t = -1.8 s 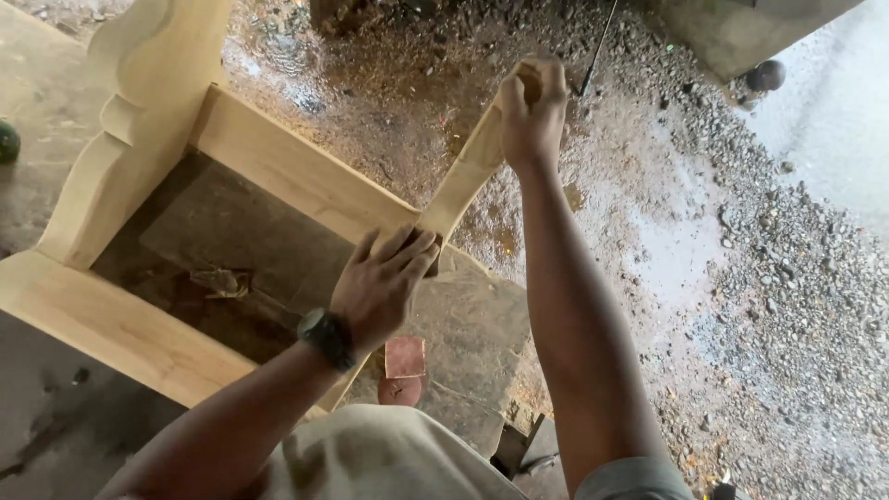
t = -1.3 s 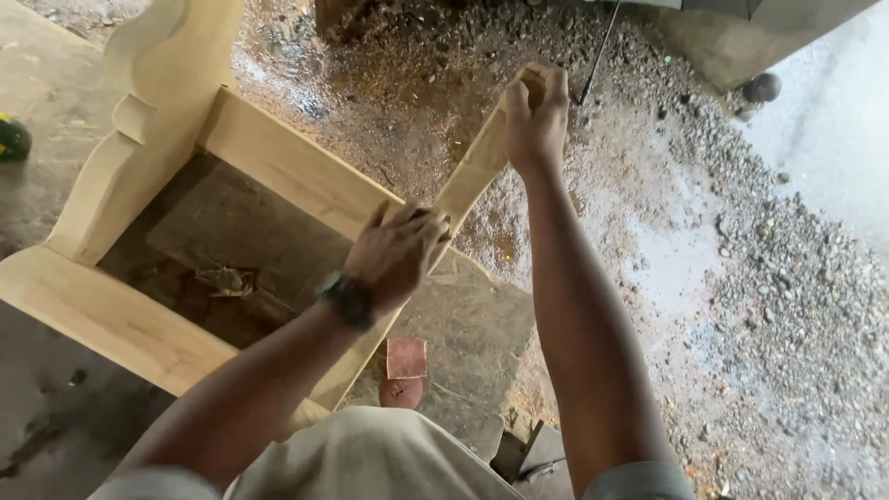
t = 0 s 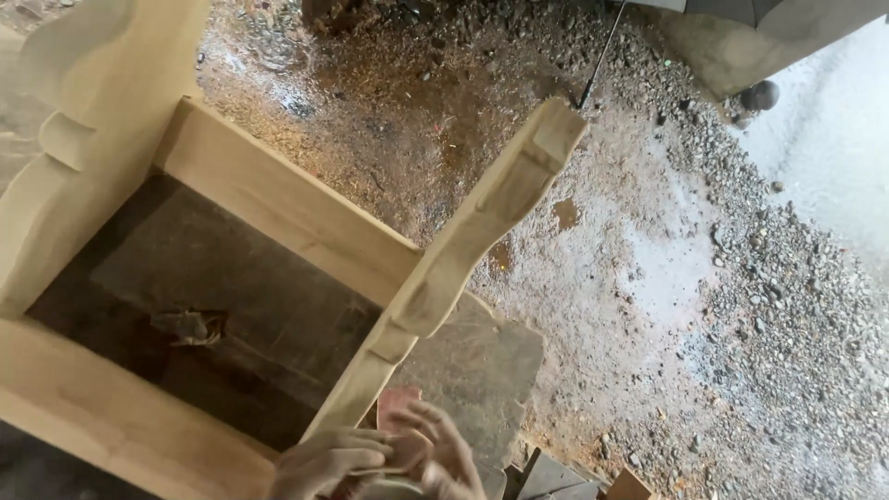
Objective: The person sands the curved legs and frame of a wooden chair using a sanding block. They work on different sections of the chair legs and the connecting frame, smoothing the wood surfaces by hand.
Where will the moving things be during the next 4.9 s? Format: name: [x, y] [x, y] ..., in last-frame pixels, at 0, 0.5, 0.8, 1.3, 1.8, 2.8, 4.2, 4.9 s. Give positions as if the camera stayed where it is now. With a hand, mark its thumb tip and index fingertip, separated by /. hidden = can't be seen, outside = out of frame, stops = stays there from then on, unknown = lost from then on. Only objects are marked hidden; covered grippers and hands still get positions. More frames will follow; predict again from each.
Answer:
reddish sandpaper sanding block: [400, 456] [479, 416] [464, 398] [465, 298] [492, 269] [472, 301] [466, 274] [489, 255]
left hand: [372, 486]/[386, 463] [439, 406]/[432, 328] [464, 346]/[469, 282] [394, 378]/[363, 319] [394, 381]/[378, 329] [392, 379]/[378, 332] [389, 384]/[372, 338] [387, 385]/[369, 338]
right hand: [424, 483]/[405, 407] [475, 441]/[474, 420] [454, 408]/[465, 396] [458, 281]/[458, 295] [473, 258]/[484, 280] [457, 279]/[467, 307] [446, 262]/[466, 281] [470, 244]/[473, 268]

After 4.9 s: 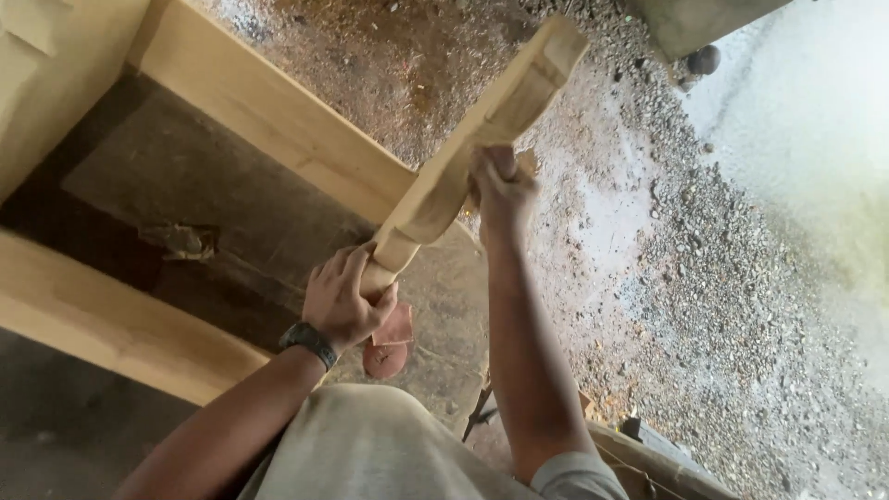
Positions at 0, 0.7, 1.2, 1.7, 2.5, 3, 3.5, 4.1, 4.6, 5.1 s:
reddish sandpaper sanding block: [493, 167] [483, 160] [495, 138] [481, 150] [502, 158] [520, 128] [486, 171] [489, 164] [533, 114] [494, 158]
right hand: [476, 156]/[478, 178] [467, 146]/[500, 170] [476, 128]/[525, 134] [481, 117]/[548, 113] [480, 147]/[504, 176] [488, 125]/[522, 163] [457, 160]/[479, 180] [465, 145]/[475, 174] [503, 103]/[524, 138] [470, 148]/[481, 175]

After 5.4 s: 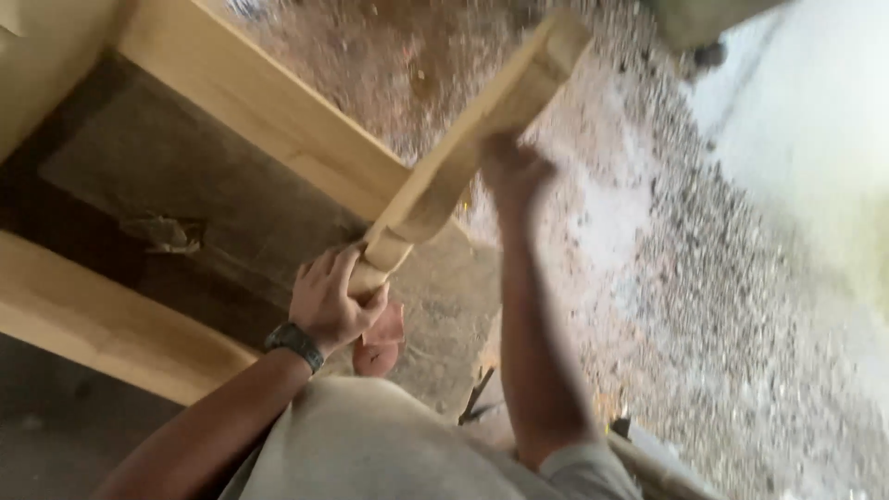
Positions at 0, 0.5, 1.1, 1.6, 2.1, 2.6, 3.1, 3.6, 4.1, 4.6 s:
reddish sandpaper sanding block: [501, 153] [523, 135] [492, 172] [515, 148] [483, 171] [515, 134] [484, 161] [524, 117] [481, 160] [522, 140]
right hand: [513, 113]/[527, 144] [503, 129]/[521, 160] [470, 156]/[476, 178] [498, 128]/[507, 166] [456, 154]/[469, 180] [489, 123]/[511, 157] [459, 147]/[467, 181] [507, 102]/[508, 138] [449, 146]/[466, 179] [499, 131]/[515, 163]

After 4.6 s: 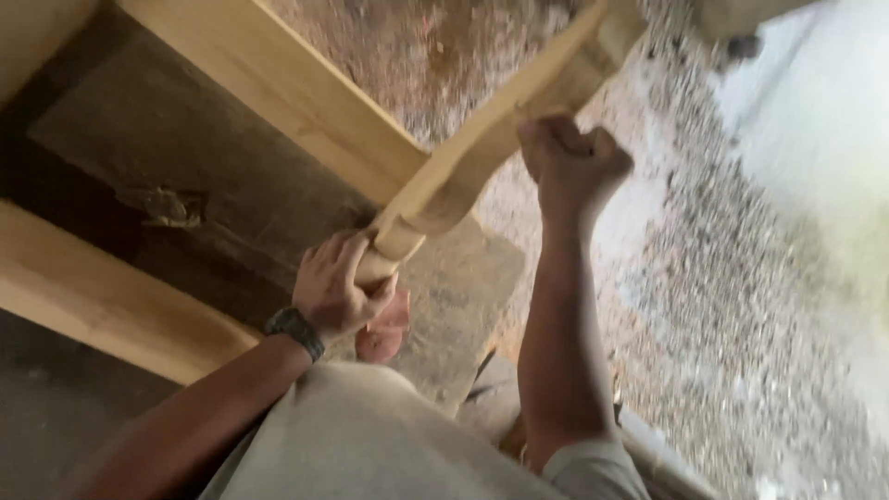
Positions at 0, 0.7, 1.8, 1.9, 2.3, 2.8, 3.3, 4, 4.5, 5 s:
reddish sandpaper sanding block: [558, 136] [562, 141] [566, 128] [529, 149] [512, 165] [553, 133] [522, 153] [534, 166] [521, 166] [556, 123]
right hand: [533, 124]/[548, 162] [537, 122]/[548, 156] [541, 104]/[553, 143] [506, 138]/[510, 180] [482, 153]/[497, 182] [535, 118]/[543, 154] [500, 145]/[502, 185] [516, 146]/[525, 194] [492, 169]/[513, 199] [525, 107]/[545, 146]

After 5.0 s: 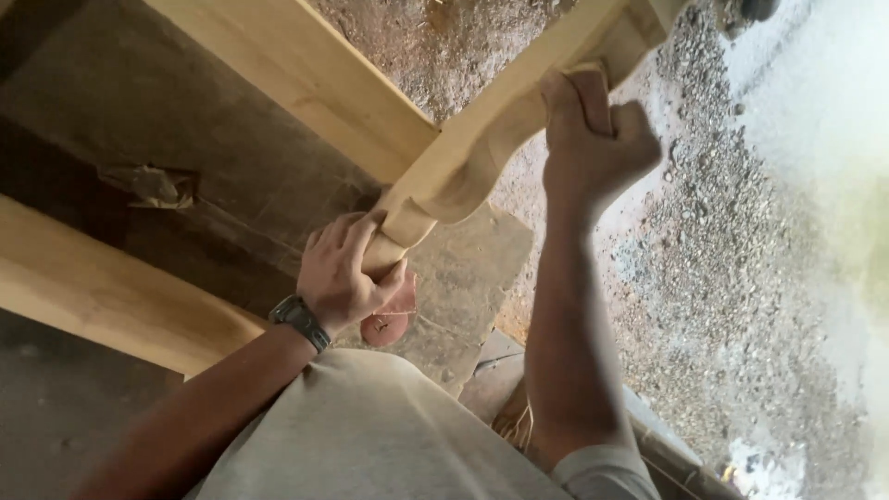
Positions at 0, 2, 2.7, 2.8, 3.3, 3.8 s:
reddish sandpaper sanding block: [589, 99] [497, 214] [495, 202] [510, 177] [595, 167] hidden
left hand: [402, 261]/[384, 213] outside outside outside [635, 6]/outside [443, 234]/[455, 153]
right hand: [554, 79]/[576, 125] [490, 187]/[492, 202] [497, 171]/[502, 207] [517, 144]/[518, 186] [624, 140]/[603, 175] [583, 154]/[519, 134]

